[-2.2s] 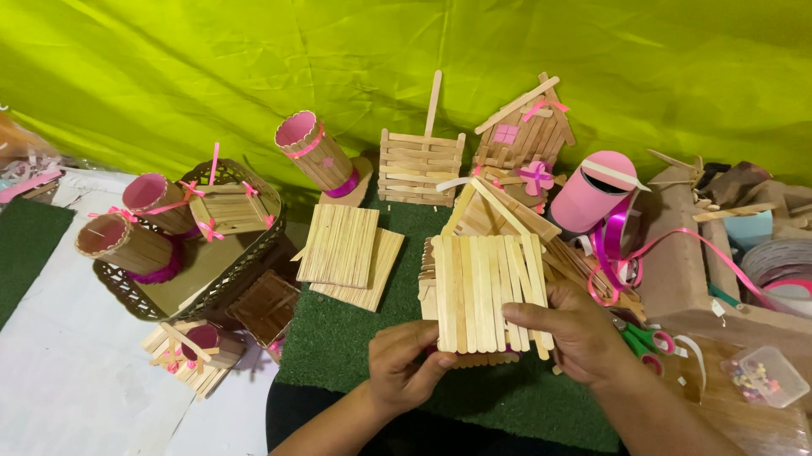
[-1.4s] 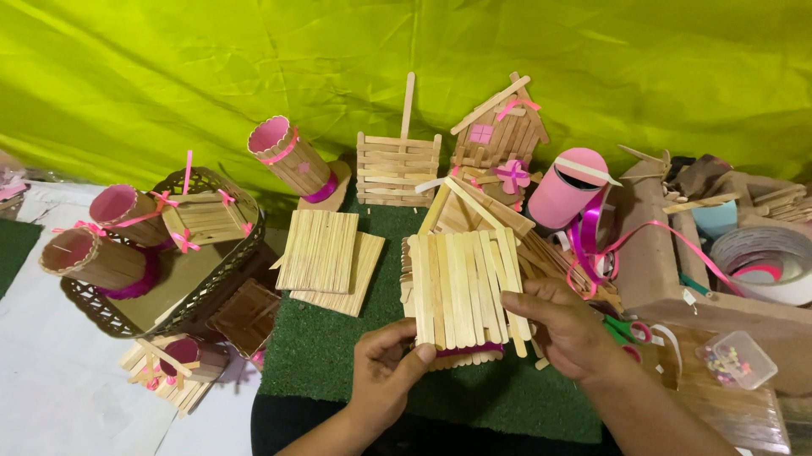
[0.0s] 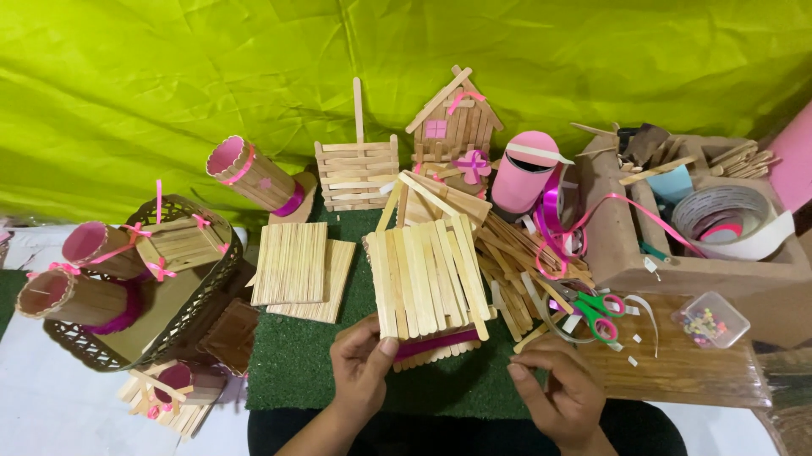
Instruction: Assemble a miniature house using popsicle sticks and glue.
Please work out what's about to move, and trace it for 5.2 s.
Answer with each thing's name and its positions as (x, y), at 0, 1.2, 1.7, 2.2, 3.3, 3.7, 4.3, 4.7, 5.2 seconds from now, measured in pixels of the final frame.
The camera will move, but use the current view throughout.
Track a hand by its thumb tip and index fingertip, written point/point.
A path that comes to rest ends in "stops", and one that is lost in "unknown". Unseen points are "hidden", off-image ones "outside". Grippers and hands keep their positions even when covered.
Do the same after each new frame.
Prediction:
left hand: (392, 338)/(409, 319) (397, 333)/(406, 316) (404, 339)/(411, 314) (406, 345)/(412, 321) stops
right hand: (512, 365)/(512, 363) (499, 382)/(502, 375) (408, 349)/(406, 333) (416, 347)/(404, 336) (416, 341)/(405, 333) (414, 343)/(410, 330) (408, 340)/(412, 336) stops

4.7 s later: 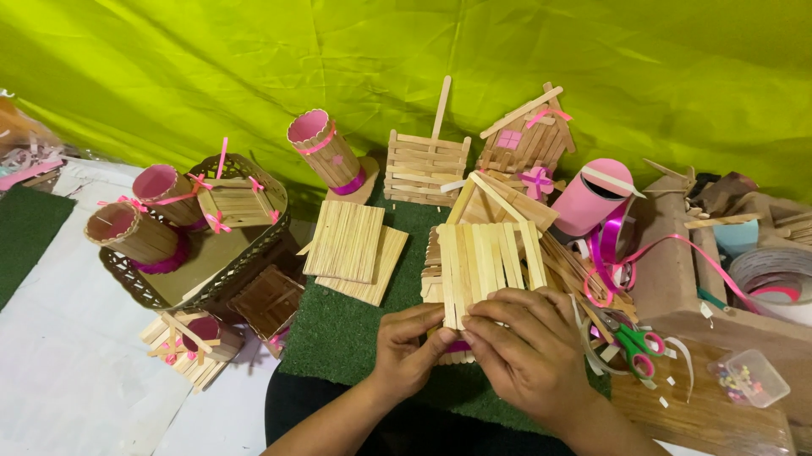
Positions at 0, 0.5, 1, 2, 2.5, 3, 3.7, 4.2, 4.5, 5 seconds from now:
left hand: (455, 331)/(461, 311) (451, 333)/(463, 316) (454, 331)/(463, 317) (451, 324)/(467, 320) (453, 324)/(466, 319) (457, 321)/(463, 325) (461, 314)/(468, 324) (464, 307)/(472, 314) (479, 308)/(485, 316) (478, 303)/(489, 308)
right hand: (466, 327)/(468, 323) (469, 327)/(470, 325) (466, 326)/(465, 323) (470, 329)/(474, 321) (468, 329)/(476, 322) (467, 328)/(471, 326) (467, 326)/(469, 323) (487, 322)/(489, 317) (491, 322)/(493, 316) (493, 328)/(485, 318)

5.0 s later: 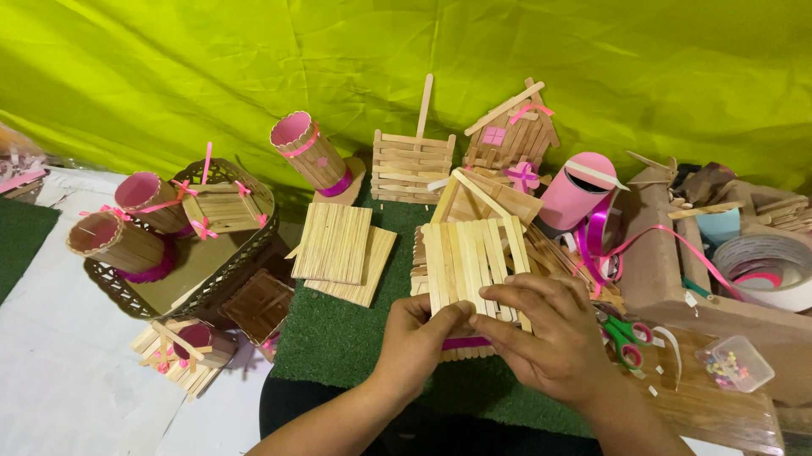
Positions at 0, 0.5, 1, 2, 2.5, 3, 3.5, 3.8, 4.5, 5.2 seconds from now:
right hand: (482, 329)/(474, 320) (485, 328)/(491, 318) (487, 325)/(489, 319) (495, 316)/(496, 311) (490, 319)/(494, 315) (488, 322)/(493, 320) (493, 323)/(497, 319) (487, 327)/(492, 322) (489, 330)/(496, 324) (521, 329)/(515, 307)

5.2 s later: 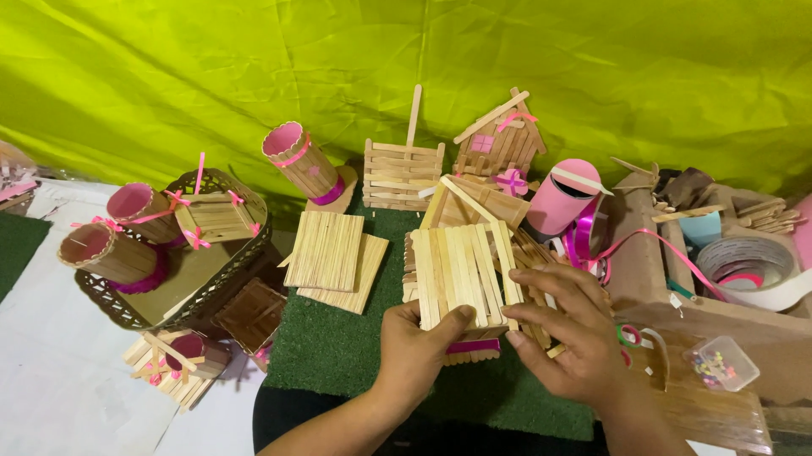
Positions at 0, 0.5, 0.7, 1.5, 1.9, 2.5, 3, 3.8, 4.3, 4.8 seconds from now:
tan popsicle stick: hidden hidden hidden hidden hidden hidden hidden (513, 283) (544, 280) hidden
right hand: (511, 330)/(505, 309) (491, 324)/(494, 315) (493, 325)/(493, 319) (494, 327)/(493, 320) (506, 335)/(513, 320) (513, 322)/(530, 284) (504, 334)/(525, 281) (508, 342)/(519, 301) (535, 322)/(544, 305) (497, 291)/(502, 304)

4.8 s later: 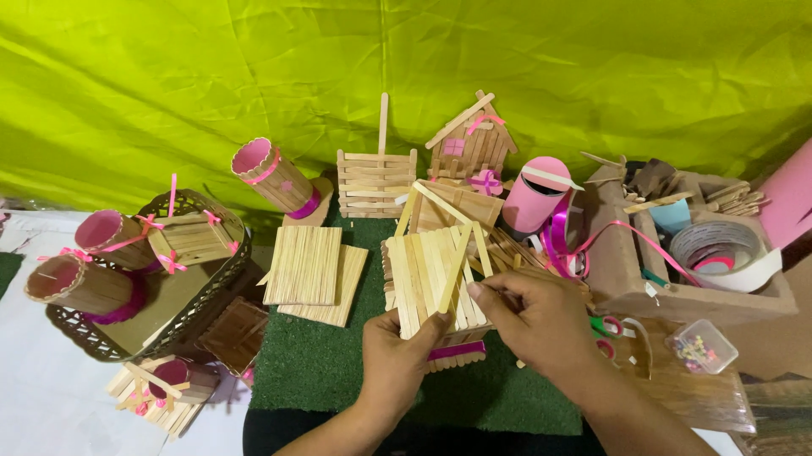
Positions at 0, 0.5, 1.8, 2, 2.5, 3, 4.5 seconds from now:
pale popsicle stick: (454, 269) (451, 250) hidden hidden hidden hidden hidden
right hand: (473, 290)/(480, 302) (453, 280)/(473, 298) (479, 282)/(505, 301) (477, 283)/(502, 302) (473, 283)/(502, 301) (475, 291)/(485, 301) (487, 318)/(481, 308)

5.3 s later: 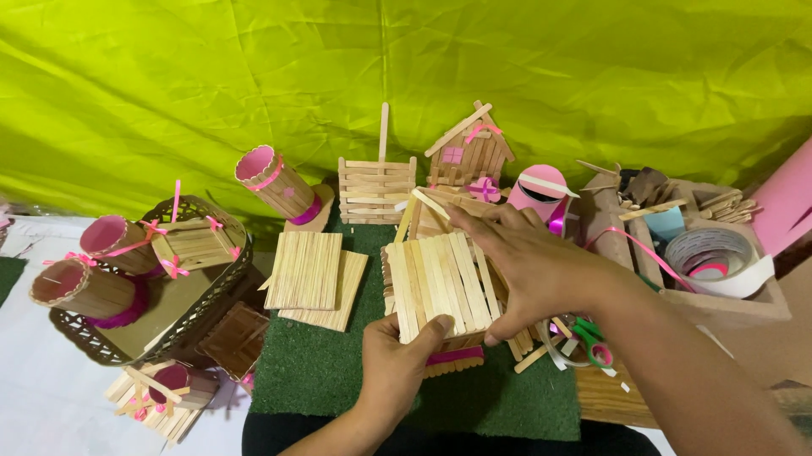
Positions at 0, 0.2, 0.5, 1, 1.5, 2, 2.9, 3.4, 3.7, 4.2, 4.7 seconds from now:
left hand: (445, 319)/(446, 303) (445, 318)/(446, 304) (444, 319)/(447, 304) (443, 315)/(446, 301) (444, 317)/(444, 298) (445, 317)/(445, 298) (446, 316)/(445, 296) (424, 316)/(423, 302) (460, 316)/(428, 264) (520, 333)/(470, 238) (517, 329)/(469, 237)
right hand: (490, 351)/(449, 207) (488, 347)/(443, 204) (486, 344)/(446, 203) (488, 348)/(446, 222) (476, 314)/(447, 243) (466, 323)/(441, 244) (479, 274)/(478, 279) (482, 272)/(486, 282) (483, 272)/(487, 283) (485, 267)/(483, 271) (487, 265)/(484, 272)

